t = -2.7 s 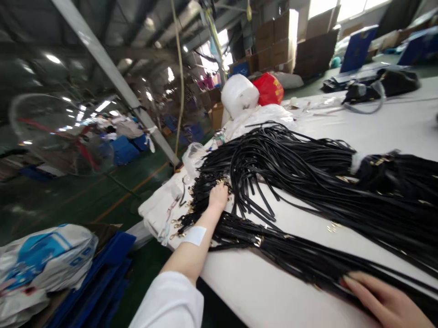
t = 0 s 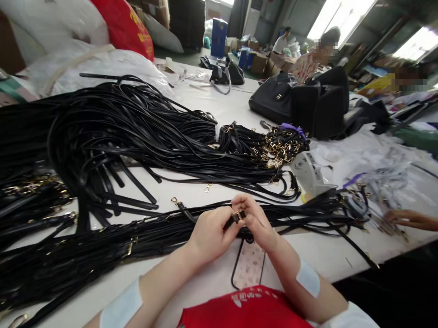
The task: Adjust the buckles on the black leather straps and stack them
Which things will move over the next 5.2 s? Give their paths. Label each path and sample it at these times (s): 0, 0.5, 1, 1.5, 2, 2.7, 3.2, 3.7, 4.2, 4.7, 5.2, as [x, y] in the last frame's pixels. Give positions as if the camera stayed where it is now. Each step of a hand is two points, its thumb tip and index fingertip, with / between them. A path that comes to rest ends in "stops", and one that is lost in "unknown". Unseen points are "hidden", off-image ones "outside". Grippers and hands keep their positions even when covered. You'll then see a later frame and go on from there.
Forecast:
long black leather strap: [301, 225] [282, 213] [290, 219] [289, 220] [290, 224] [295, 233] stops
short black strap with gold buckle: [198, 223] [189, 226] [191, 228] [191, 229] [190, 229] [194, 222] [199, 223] stops
left hand: [237, 221]/[232, 227] [235, 221]/[230, 226] [230, 218]/[229, 224] [230, 218]/[230, 224] [230, 219]/[233, 222] [236, 224]/[233, 220] [240, 225]/[238, 218] [242, 224]/[239, 215] [238, 224]/[237, 215] [239, 227]/[240, 217] [240, 227]/[240, 219]
right hand: [238, 217]/[230, 206] [274, 197]/[255, 198] [261, 207]/[251, 205] [261, 205]/[251, 206] [256, 216]/[246, 212] [267, 204]/[249, 200] [244, 213]/[242, 223] [246, 211]/[241, 222] [244, 213]/[244, 217] [242, 216]/[240, 222] [243, 217]/[243, 221]

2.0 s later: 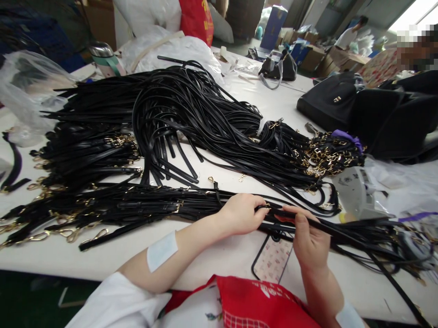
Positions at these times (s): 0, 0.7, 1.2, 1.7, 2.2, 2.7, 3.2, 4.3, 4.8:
long black leather strap: [339, 234] [346, 243] [338, 245] [336, 244] [342, 246] [341, 244] [338, 244] [354, 249] [342, 245]
short black strap with gold buckle: [227, 208] [233, 203] [237, 205] [237, 207] [239, 206] [240, 208] [240, 208] [251, 213] [244, 212]
left hand: [267, 210]/[268, 214] [273, 217]/[270, 213] [277, 219]/[275, 212] [279, 218]/[276, 210] [276, 217]/[275, 209] [277, 220]/[278, 212] [277, 220]/[278, 213] [281, 214]/[266, 225] [268, 210]/[251, 220]
right hand: [297, 215]/[286, 209] [320, 206]/[295, 197] [283, 209]/[277, 218] [286, 207]/[277, 217] [283, 209]/[281, 213] [281, 210]/[277, 216] [283, 212]/[280, 216] [283, 224]/[284, 219] [276, 227]/[271, 222]

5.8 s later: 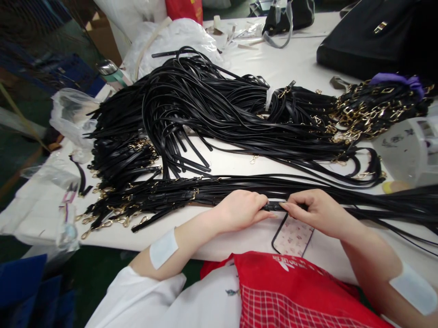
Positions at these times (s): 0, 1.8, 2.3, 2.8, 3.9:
long black leather strap: [356, 216] [273, 193] hidden hidden hidden
short black strap with gold buckle: [246, 207] [186, 195] hidden hidden hidden
long black leather strap: hidden hidden [183, 120] [265, 150] [306, 203]
left hand: [274, 216]/[260, 211] [210, 192]/[207, 193] [165, 167]/[169, 166] [215, 133]/[220, 133] [263, 221]/[251, 224]

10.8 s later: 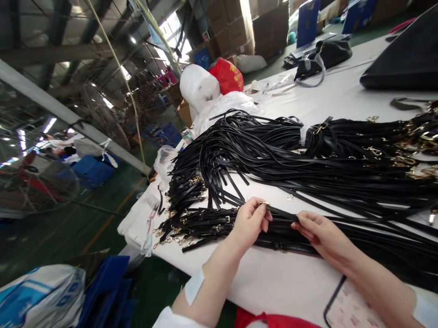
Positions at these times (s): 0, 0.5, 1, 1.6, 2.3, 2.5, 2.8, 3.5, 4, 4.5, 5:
long black leather strap: [349, 244] [348, 246] [412, 275] [399, 266] [407, 284] [406, 287] [406, 285] [400, 284] [394, 284] [399, 274] [416, 269]
short black strap with gold buckle: [254, 214] [258, 219] [279, 225] [290, 221] [300, 234] [298, 231] [298, 228] [296, 227] [294, 228] [297, 231] [298, 226]
left hand: [268, 204]/[267, 208] [269, 207]/[273, 216] [308, 231]/[301, 237] [314, 222]/[306, 226] [320, 236]/[316, 238] [313, 233]/[319, 237] [316, 230]/[318, 235] [319, 227]/[316, 233] [315, 226]/[312, 234] [322, 237]/[315, 230] [320, 231]/[319, 225]
right hand: [297, 215]/[304, 231] [295, 217]/[304, 233] [310, 227]/[292, 208] [370, 222]/[339, 213] [365, 223]/[342, 215] [366, 215]/[344, 213] [367, 216]/[345, 214] [352, 217]/[343, 217] [342, 226]/[336, 223] [356, 229]/[350, 209] [344, 221]/[343, 233]

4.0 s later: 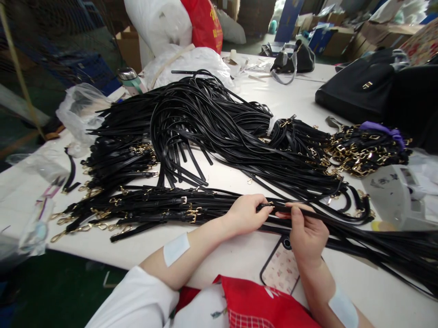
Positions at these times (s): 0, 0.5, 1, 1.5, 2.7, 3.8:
long black leather strap: [318, 249] [325, 243] [331, 237] [334, 241] [340, 247] [344, 255]
short black strap with gold buckle: [253, 210] [255, 212] [258, 208] [259, 209] [257, 218] [217, 219]
left hand: [272, 208]/[267, 214] [275, 218]/[271, 212] [276, 212]/[274, 208] [278, 216]/[275, 210] [276, 214]/[274, 222] [236, 227]/[237, 224]
right hand: [293, 208]/[288, 205] [306, 211]/[304, 195] [295, 204]/[291, 214] [291, 205]/[283, 213] [277, 223]/[283, 225] [275, 222]/[279, 236]

